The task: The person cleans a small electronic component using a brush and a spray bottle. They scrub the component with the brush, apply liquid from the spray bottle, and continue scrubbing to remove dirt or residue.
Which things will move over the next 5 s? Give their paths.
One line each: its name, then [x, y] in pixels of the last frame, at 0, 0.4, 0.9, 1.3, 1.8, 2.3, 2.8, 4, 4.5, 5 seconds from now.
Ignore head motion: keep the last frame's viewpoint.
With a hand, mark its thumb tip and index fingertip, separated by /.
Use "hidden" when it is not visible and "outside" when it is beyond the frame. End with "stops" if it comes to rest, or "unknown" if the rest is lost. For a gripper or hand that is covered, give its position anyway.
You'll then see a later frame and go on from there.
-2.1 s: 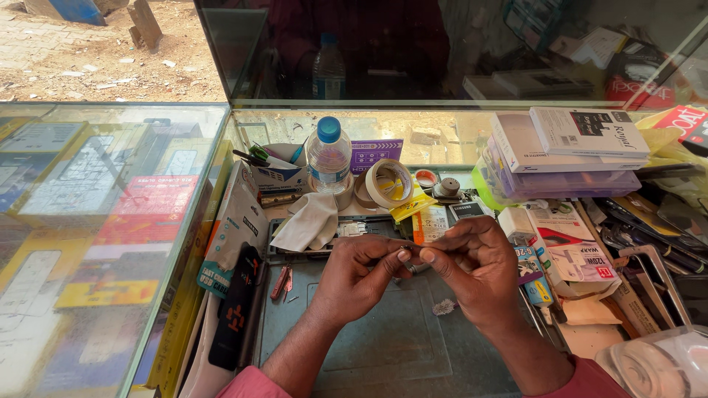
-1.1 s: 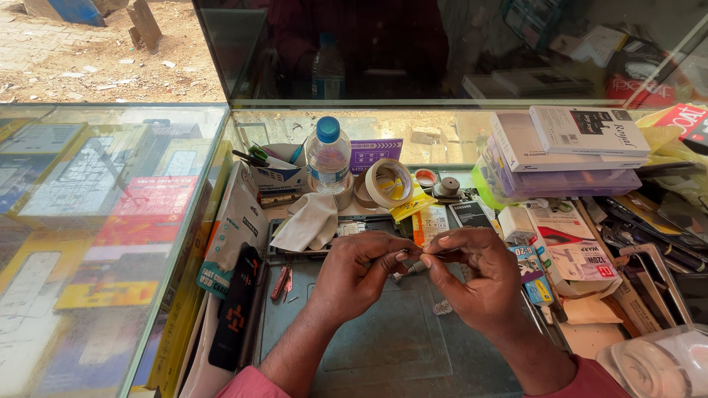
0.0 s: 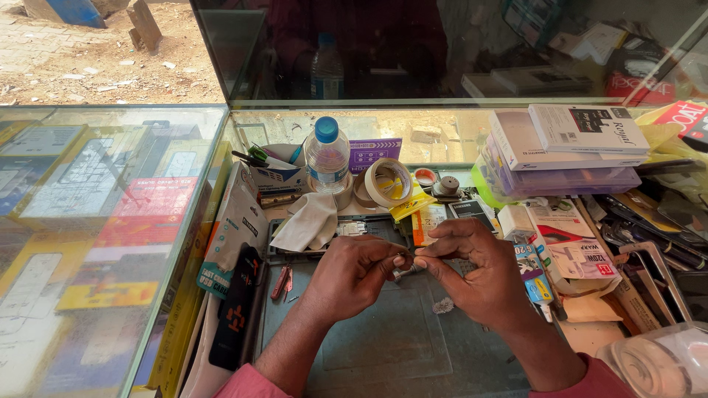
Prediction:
small dark electronic component: [404, 255] [403, 253] [405, 252] [404, 251] [403, 242] [401, 240] [404, 246] hidden [396, 274] [393, 254]
thin small metal blade: [413, 255] [414, 251] [417, 248] [417, 248] [426, 240] [422, 240] [433, 231] hidden hidden hidden
left hand: [397, 258]/[406, 258] [401, 254]/[406, 258] [402, 253]/[410, 259] [401, 253]/[412, 257] [399, 245]/[411, 243] [394, 242]/[411, 239] [399, 247]/[411, 238] [387, 288]/[383, 290] [387, 286]/[393, 285] [386, 267]/[392, 277]
right hand: [424, 261]/[436, 231] [426, 258]/[442, 232] [426, 257]/[445, 231] [428, 254]/[444, 228] [439, 247]/[455, 219] [430, 251]/[446, 237] [441, 242]/[445, 224] [451, 228]/[440, 224] [445, 233]/[431, 227] [444, 229]/[441, 210]

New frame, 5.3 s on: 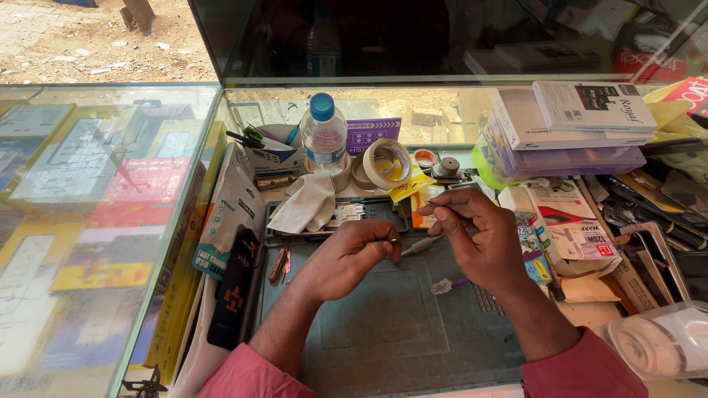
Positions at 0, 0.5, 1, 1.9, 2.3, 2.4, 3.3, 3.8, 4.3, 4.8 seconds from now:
small dark electronic component: [392, 241] [391, 241] [396, 223] [408, 232] [407, 233] [406, 234] [401, 239] stops
left hand: [388, 249]/[390, 255] [388, 253]/[395, 250] [392, 226]/[398, 228] [401, 235]/[407, 223] [396, 235]/[406, 227] [397, 235]/[407, 228] [397, 241]/[400, 236] stops
right hand: [439, 212]/[436, 201] [437, 211]/[435, 202] [427, 233]/[429, 221] [430, 242]/[433, 233] [425, 246]/[429, 238] [423, 247]/[428, 238] [421, 244]/[421, 236] [422, 245]/[423, 238] stops

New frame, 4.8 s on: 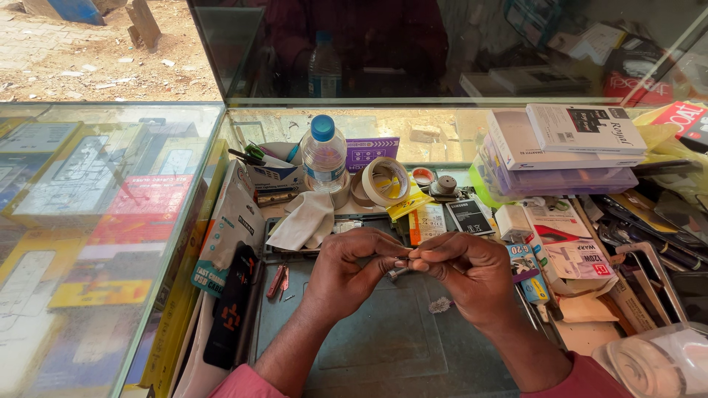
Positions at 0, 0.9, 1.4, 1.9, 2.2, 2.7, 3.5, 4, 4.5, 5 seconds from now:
small dark electronic component: [403, 259] [401, 261] [401, 260] [402, 260] [400, 262] [401, 261] [402, 253] [401, 256] [399, 255] [395, 247]
left hand: [397, 262]/[402, 255] [396, 265]/[402, 257] [394, 262]/[402, 255] [396, 264]/[400, 257] [396, 266]/[397, 259] [396, 262]/[400, 256] [397, 258]/[404, 250] [397, 258]/[404, 259] [396, 256]/[403, 260] [390, 249]/[395, 249]
right hand: [424, 265]/[426, 259] [417, 269]/[418, 263] [424, 269]/[429, 261] [416, 272]/[423, 266] [416, 267]/[417, 262] [422, 267]/[425, 258] [436, 257]/[438, 245] [426, 259]/[425, 250] [431, 254]/[428, 247] [433, 254]/[428, 247]

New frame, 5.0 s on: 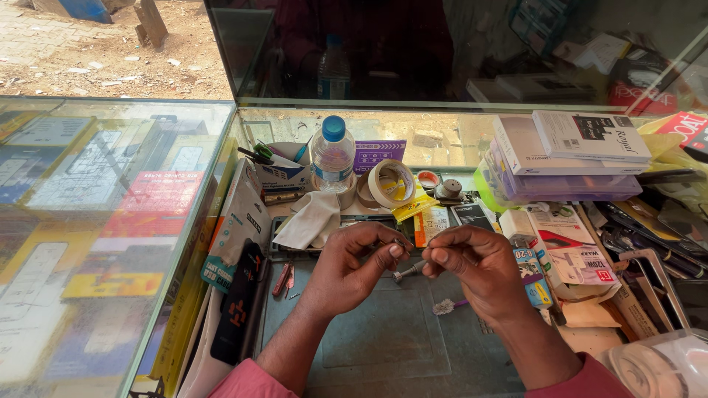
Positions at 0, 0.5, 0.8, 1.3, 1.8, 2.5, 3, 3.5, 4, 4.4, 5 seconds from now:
small dark electronic component: [402, 245] [383, 227] [388, 233] [386, 233] [387, 233] [404, 242] [408, 253] [408, 255] [408, 254] [410, 260] [413, 261]
thin small metal blade: [419, 249] [387, 293] [385, 296] [388, 299] [398, 309] [428, 242] [428, 245] [421, 256] stops
left hand: [397, 248]/[402, 247] [387, 230]/[388, 229] [394, 238]/[388, 235] [393, 238]/[388, 235] [395, 238]/[390, 233] [400, 245]/[408, 236] [406, 260]/[415, 247] [405, 257]/[413, 246] [406, 258]/[412, 245] [412, 266]/[413, 255] [413, 268]/[414, 259]
right hand: [440, 253]/[434, 247] [400, 299]/[392, 291] [399, 305]/[393, 298] [408, 313]/[398, 307] [407, 313]/[409, 307] [445, 251]/[441, 226] [451, 251]/[446, 238] [436, 262]/[439, 249] [430, 264]/[435, 252] [431, 265]/[438, 257] [435, 267]/[446, 262]

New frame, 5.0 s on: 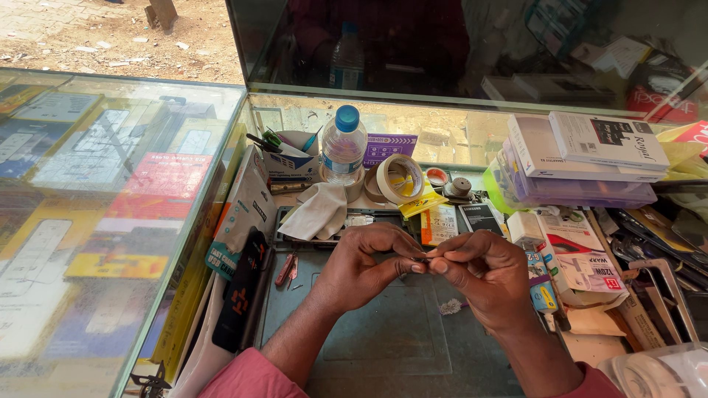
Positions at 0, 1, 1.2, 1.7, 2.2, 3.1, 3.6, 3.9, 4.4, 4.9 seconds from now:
left hand: [421, 268]/[423, 259] [424, 268]/[420, 265] [424, 268]/[422, 265] [425, 268]/[419, 269] [425, 271]/[421, 266] [422, 276]/[420, 269] [422, 275]/[416, 271] [421, 272]/[421, 268] stops

